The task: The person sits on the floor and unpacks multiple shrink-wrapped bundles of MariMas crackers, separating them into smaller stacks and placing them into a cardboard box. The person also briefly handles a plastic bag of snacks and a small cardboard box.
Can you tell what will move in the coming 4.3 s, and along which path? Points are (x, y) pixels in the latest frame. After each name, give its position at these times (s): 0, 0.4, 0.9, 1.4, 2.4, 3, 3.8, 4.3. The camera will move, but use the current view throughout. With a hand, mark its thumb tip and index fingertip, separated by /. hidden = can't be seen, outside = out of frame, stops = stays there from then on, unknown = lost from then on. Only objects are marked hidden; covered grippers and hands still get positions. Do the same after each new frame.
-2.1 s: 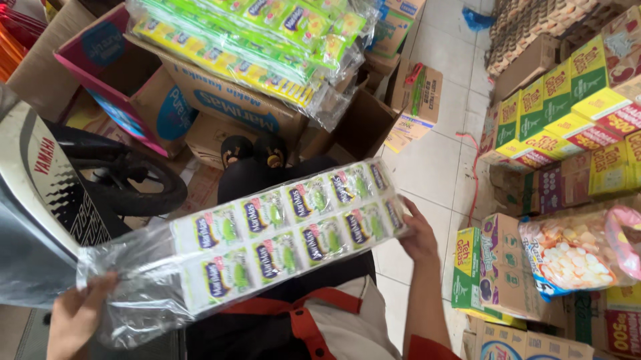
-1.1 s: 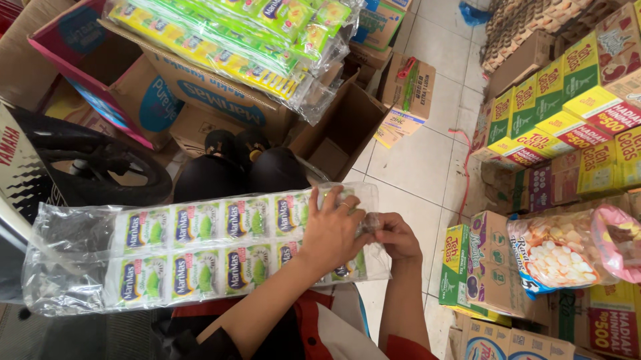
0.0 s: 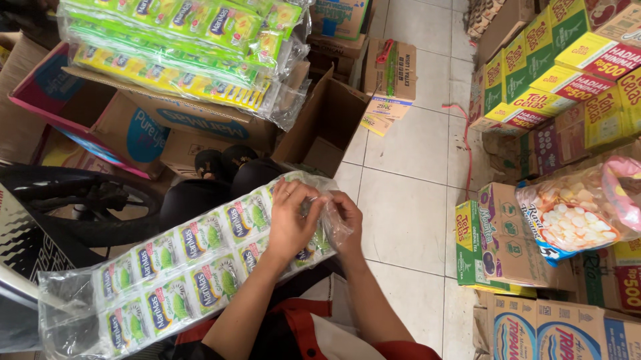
clear plastic pack of white-green MariMas sachets: (205, 260) (207, 261) (203, 264) (206, 267) (234, 266) (244, 260) (245, 259) (243, 255)
left hand: (324, 198)/(317, 199) (328, 199)/(328, 203) (317, 197)/(313, 200) (272, 204)/(260, 191) (320, 234)/(321, 212) (319, 238)/(318, 209) (301, 234)/(315, 213) (304, 214)/(310, 190)
right hand: (326, 202)/(322, 199) (341, 204)/(337, 201) (365, 193)/(364, 188) (336, 215)/(328, 205) (331, 251)/(328, 239) (312, 279)/(310, 267) (324, 271)/(317, 259) (324, 242)/(319, 235)

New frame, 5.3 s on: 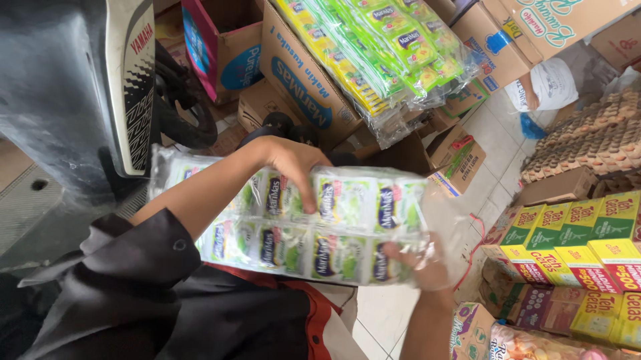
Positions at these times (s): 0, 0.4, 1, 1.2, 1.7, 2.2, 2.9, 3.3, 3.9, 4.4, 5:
clear plastic pack of white-green MariMas sachets: (295, 222) (279, 210) (426, 138) (432, 141) (390, 182) (384, 188) (362, 183) (374, 195) (364, 183) (346, 182) (348, 186)
left hand: (305, 210)/(326, 193) (310, 198)/(330, 165) (427, 111)/(431, 64) (415, 133)/(419, 82) (381, 199)/(386, 135) (362, 196)/(384, 157) (338, 194)/(345, 131) (336, 251)/(337, 168) (327, 225)/(352, 168) (318, 199)/(317, 160) (303, 243)/(308, 178)
right hand: (389, 250)/(387, 235) (450, 206)/(444, 196) (461, 162)/(466, 120) (464, 170)/(469, 129) (394, 214)/(407, 163) (398, 211)/(399, 157) (388, 198)/(390, 165) (346, 256)/(361, 208) (351, 240)/(343, 184) (342, 222)/(351, 197) (338, 236)/(356, 206)

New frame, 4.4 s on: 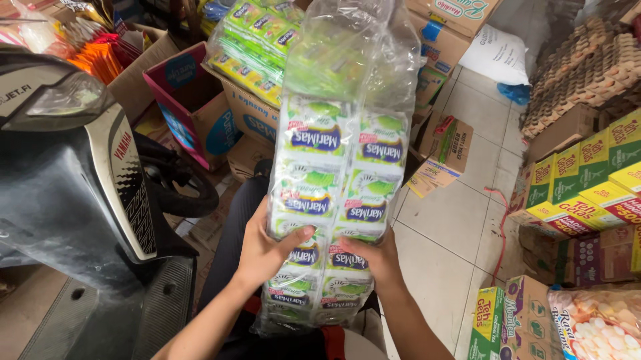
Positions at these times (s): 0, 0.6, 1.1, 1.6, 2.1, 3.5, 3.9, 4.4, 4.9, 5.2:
clear plastic pack of white-green MariMas sachets: (335, 205) (338, 209) (331, 226) (327, 231) (318, 253) (278, 277) (277, 274) (281, 262) (289, 225) (287, 221)
left hand: (312, 230)/(301, 195) (311, 275)/(298, 214) (314, 298)/(298, 227) (303, 275)/(306, 222) (260, 283)/(305, 224) (289, 261)/(276, 237) (182, 256)/(162, 260) (202, 229)/(169, 235) (248, 177)/(222, 160) (281, 224)/(231, 226)
right hand: (346, 243)/(347, 217) (346, 257)/(354, 224) (340, 301)/(348, 245) (348, 282)/(338, 233) (447, 229)/(380, 208) (393, 259)/(386, 231) (373, 250)/(369, 224) (366, 251)/(363, 222) (367, 234)/(363, 228) (360, 235)/(349, 222)

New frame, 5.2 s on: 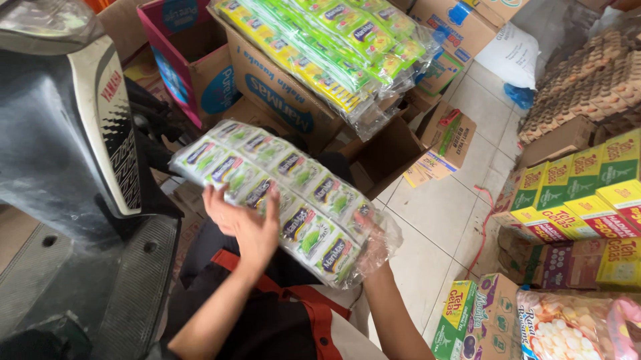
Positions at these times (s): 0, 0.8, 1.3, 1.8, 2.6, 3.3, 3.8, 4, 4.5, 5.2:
clear plastic pack of white-green MariMas sachets: (280, 192) (271, 202) (270, 209) (273, 211) (289, 201) (293, 199) (293, 201) (282, 203) (283, 209) (285, 215)
left hand: (274, 194)/(221, 189) (281, 226)/(254, 206) (259, 225)/(271, 214) (258, 220)/(260, 202) (300, 248)/(289, 216) (306, 247)/(287, 209) (283, 220)/(283, 210) (277, 216)/(274, 204) (286, 220)/(275, 206) (266, 211)/(261, 201)
right hand: (354, 215)/(344, 201) (331, 231)/(322, 225) (328, 237)/(313, 229) (329, 237)/(314, 229) (334, 243)/(329, 230) (343, 238)/(343, 224) (331, 242)/(334, 233) (329, 250)/(325, 235) (328, 251)/(333, 229) (330, 257)/(321, 252)

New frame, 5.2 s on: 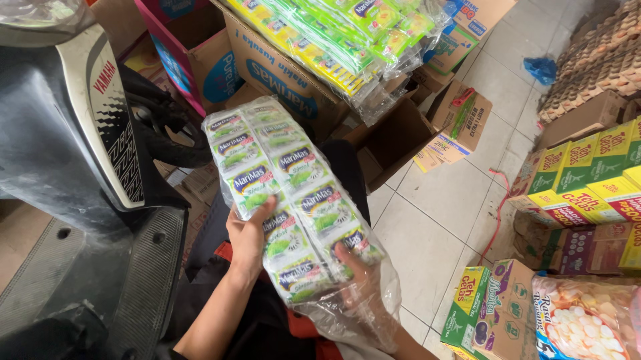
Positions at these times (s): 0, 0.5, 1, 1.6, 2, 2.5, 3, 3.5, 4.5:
clear plastic pack of white-green MariMas sachets: (290, 203) (298, 210) (296, 200) (294, 180) (287, 185) (300, 183) (351, 180) (369, 177) (367, 181)
left hand: (271, 199)/(266, 190) (260, 173)/(273, 170) (257, 185)/(273, 169) (243, 159)/(260, 139) (236, 156)/(251, 146) (272, 192)/(277, 168) (316, 189)/(292, 133) (358, 153)/(348, 110) (340, 188)/(369, 114)
right hand: (337, 245)/(328, 240) (347, 262)/(333, 252) (349, 270)/(353, 249) (372, 248)/(355, 235) (363, 282)/(356, 258) (369, 191)/(377, 149) (398, 183)/(380, 130) (403, 144)/(400, 84) (417, 160)/(386, 97)

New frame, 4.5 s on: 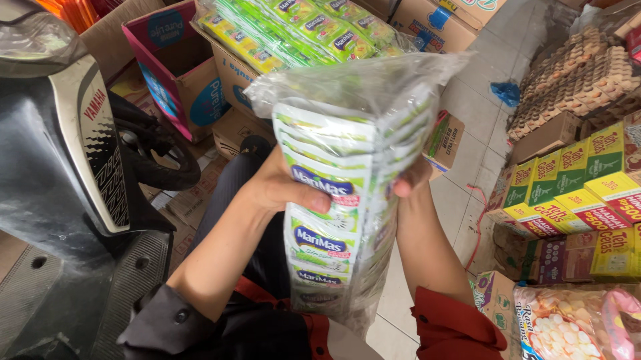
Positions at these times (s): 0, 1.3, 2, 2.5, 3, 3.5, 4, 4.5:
clear plastic pack of white-green MariMas sachets: (351, 200) (318, 190) (287, 206) (355, 229) (350, 242) (340, 208) (340, 202) (343, 201)
left hand: (325, 208)/(350, 137) (299, 149)/(273, 123) (249, 152)/(241, 135) (371, 196)/(355, 135) (357, 215)/(339, 190) (339, 176)/(330, 173) (344, 191)/(336, 180) (340, 200)/(336, 189)
right hand: (397, 179)/(365, 121) (338, 161)/(356, 121) (351, 299)/(346, 259) (372, 319)/(361, 298) (375, 260)/(367, 255) (368, 202)/(360, 197) (357, 206)/(346, 212) (317, 223)/(319, 218)

